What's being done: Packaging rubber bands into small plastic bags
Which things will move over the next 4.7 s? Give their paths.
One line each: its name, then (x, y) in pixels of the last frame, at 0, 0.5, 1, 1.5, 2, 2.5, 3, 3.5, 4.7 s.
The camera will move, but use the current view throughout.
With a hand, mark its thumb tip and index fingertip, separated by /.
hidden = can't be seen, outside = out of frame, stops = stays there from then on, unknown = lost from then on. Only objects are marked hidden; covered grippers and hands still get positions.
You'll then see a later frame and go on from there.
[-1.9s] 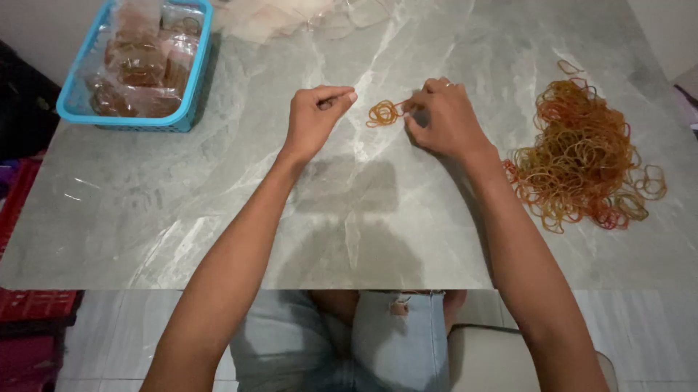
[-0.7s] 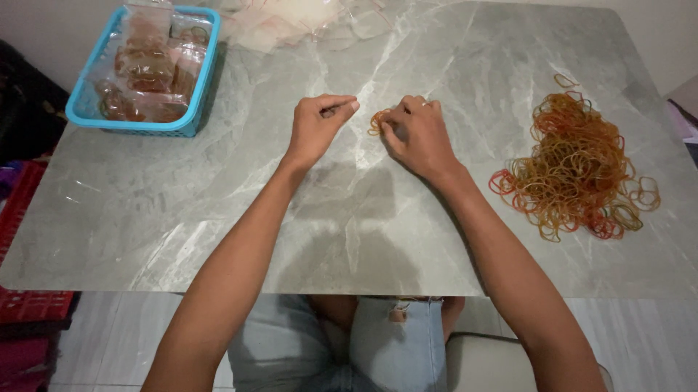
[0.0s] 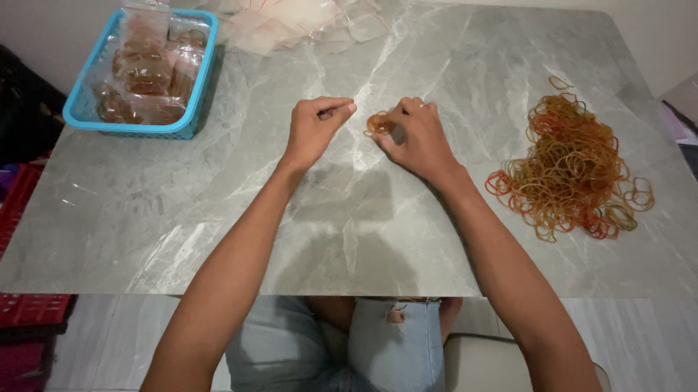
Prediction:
yellowish rubber band: hidden hidden hidden hidden (537, 94) (399, 112) (385, 119) hidden hidden
right hand: (375, 141)/(380, 129) (504, 99)/(521, 91) (540, 119)/(537, 117) (558, 87)/(562, 93) (554, 95)/(556, 94) (406, 111)/(407, 114) (392, 115)/(395, 118) (470, 105)/(478, 98) (534, 93)/(533, 98)

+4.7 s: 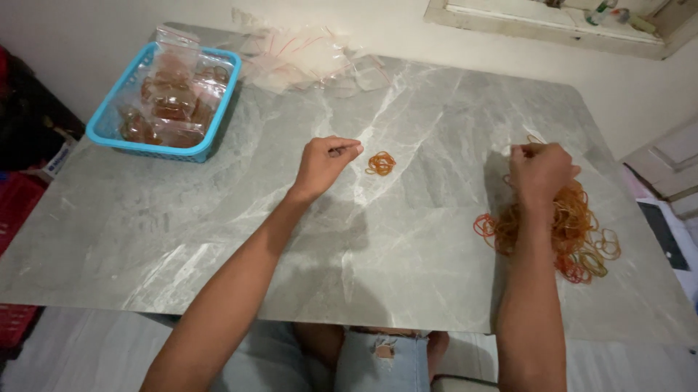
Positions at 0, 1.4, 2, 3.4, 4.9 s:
left hand: (360, 148)/(361, 146) (359, 150)/(362, 143) (357, 150)/(361, 143) (355, 149)/(357, 142) (343, 116)/(343, 115)
right hand: (518, 148)/(517, 153) (495, 162)/(505, 166) (518, 170)/(518, 172) (377, 167)/(381, 168) (381, 161)/(389, 142)

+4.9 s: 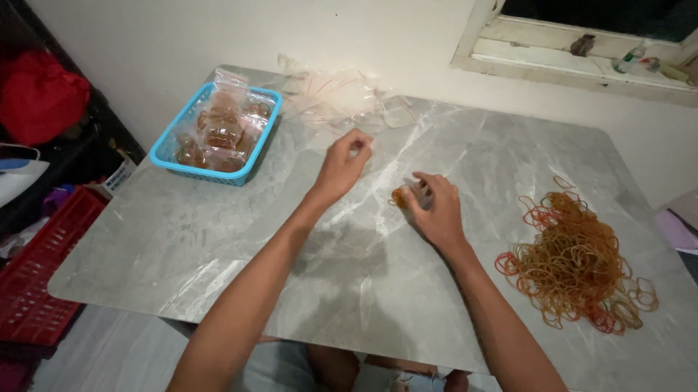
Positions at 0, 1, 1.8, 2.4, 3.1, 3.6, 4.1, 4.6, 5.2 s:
small clear zip bag: hidden (384, 164) (404, 189) (407, 192) (403, 186) (406, 190) (406, 196) (403, 195) (399, 190)
left hand: (370, 149)/(370, 148) (380, 169)/(381, 154) (397, 184)/(397, 190) (409, 211)/(413, 167) (396, 204)/(406, 170) (404, 206)/(410, 169) (406, 215)/(413, 176) (404, 212)/(410, 176) (397, 209)/(407, 175)
right hand: (404, 191)/(411, 175) (420, 176)/(423, 174) (411, 182)/(409, 180) (413, 189)/(412, 188) (400, 199)/(401, 193) (419, 182)/(406, 196) (404, 198)/(406, 187) (404, 188)/(403, 189) (402, 191)/(399, 193)

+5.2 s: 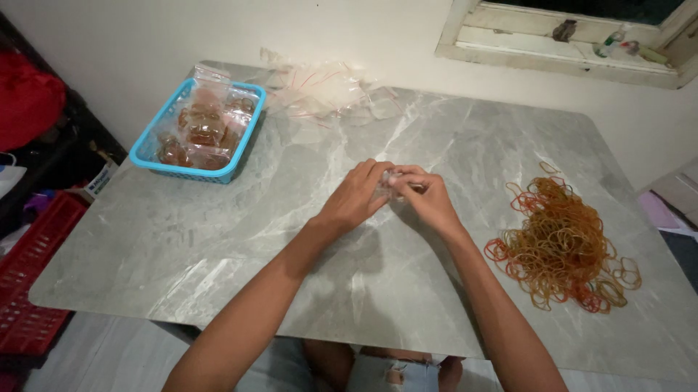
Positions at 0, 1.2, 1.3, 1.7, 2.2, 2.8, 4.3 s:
small clear zip bag: (387, 183) (392, 190) (391, 193) (391, 193) (387, 191) (390, 189) (370, 172)
left hand: (386, 202)/(395, 167) (383, 204)/(395, 179) (382, 202)/(395, 179) (393, 213)/(399, 174) (393, 204)/(394, 176) (395, 207)/(397, 171) (382, 183)/(378, 156)
right hand: (390, 184)/(387, 186) (395, 194)/(391, 192) (391, 202)/(389, 192) (394, 197)/(394, 189) (391, 195)/(387, 179) (399, 196)/(392, 185) (408, 183)/(406, 180)

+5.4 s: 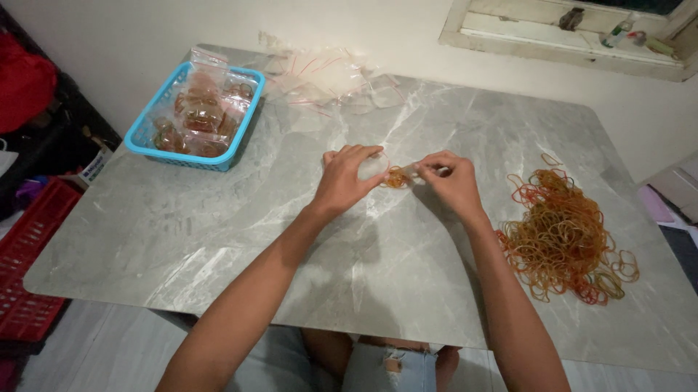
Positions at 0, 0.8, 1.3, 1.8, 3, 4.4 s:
small clear zip bag: (374, 167) (386, 175) (384, 173) (388, 178) (393, 176) (387, 178)
left hand: (388, 179)/(383, 151) (393, 190)/(397, 159) (390, 183)/(391, 156) (395, 196)/(400, 163) (391, 185)/(386, 162) (394, 192)/(401, 158)
right hand: (417, 168)/(417, 165) (400, 168)/(402, 165) (398, 176)/(397, 173) (398, 183)/(395, 191) (381, 186)/(384, 181) (390, 177)/(391, 166)

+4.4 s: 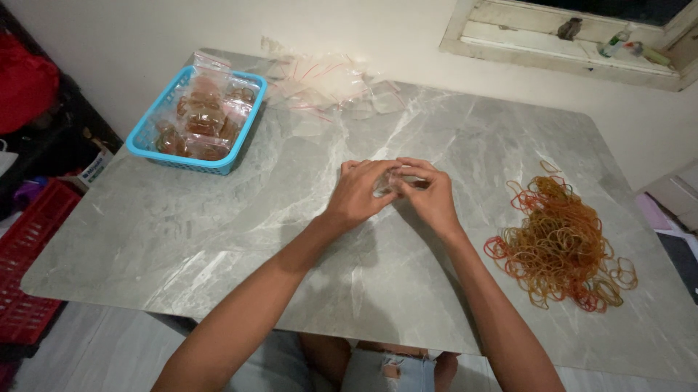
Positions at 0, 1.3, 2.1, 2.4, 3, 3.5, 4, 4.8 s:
small clear zip bag: (387, 183) (366, 164) (373, 170) (387, 181) (388, 179) (371, 166) (369, 167) (375, 173)
amber rubber band: hidden (405, 188) (412, 169) (398, 178) hidden hidden hidden hidden
left hand: (394, 197)/(402, 164) (389, 176)/(377, 146) (390, 181)/(385, 153) (391, 197)/(397, 165) (400, 198)/(400, 162) (390, 176)/(381, 147) (387, 180)/(381, 150) (389, 187)/(387, 158)
right hand: (390, 182)/(392, 172) (407, 195)/(410, 182) (416, 175)/(419, 168) (401, 184)/(402, 178) (404, 174)/(395, 180) (413, 190)/(410, 184) (417, 180)/(416, 176) (419, 167)/(412, 166)

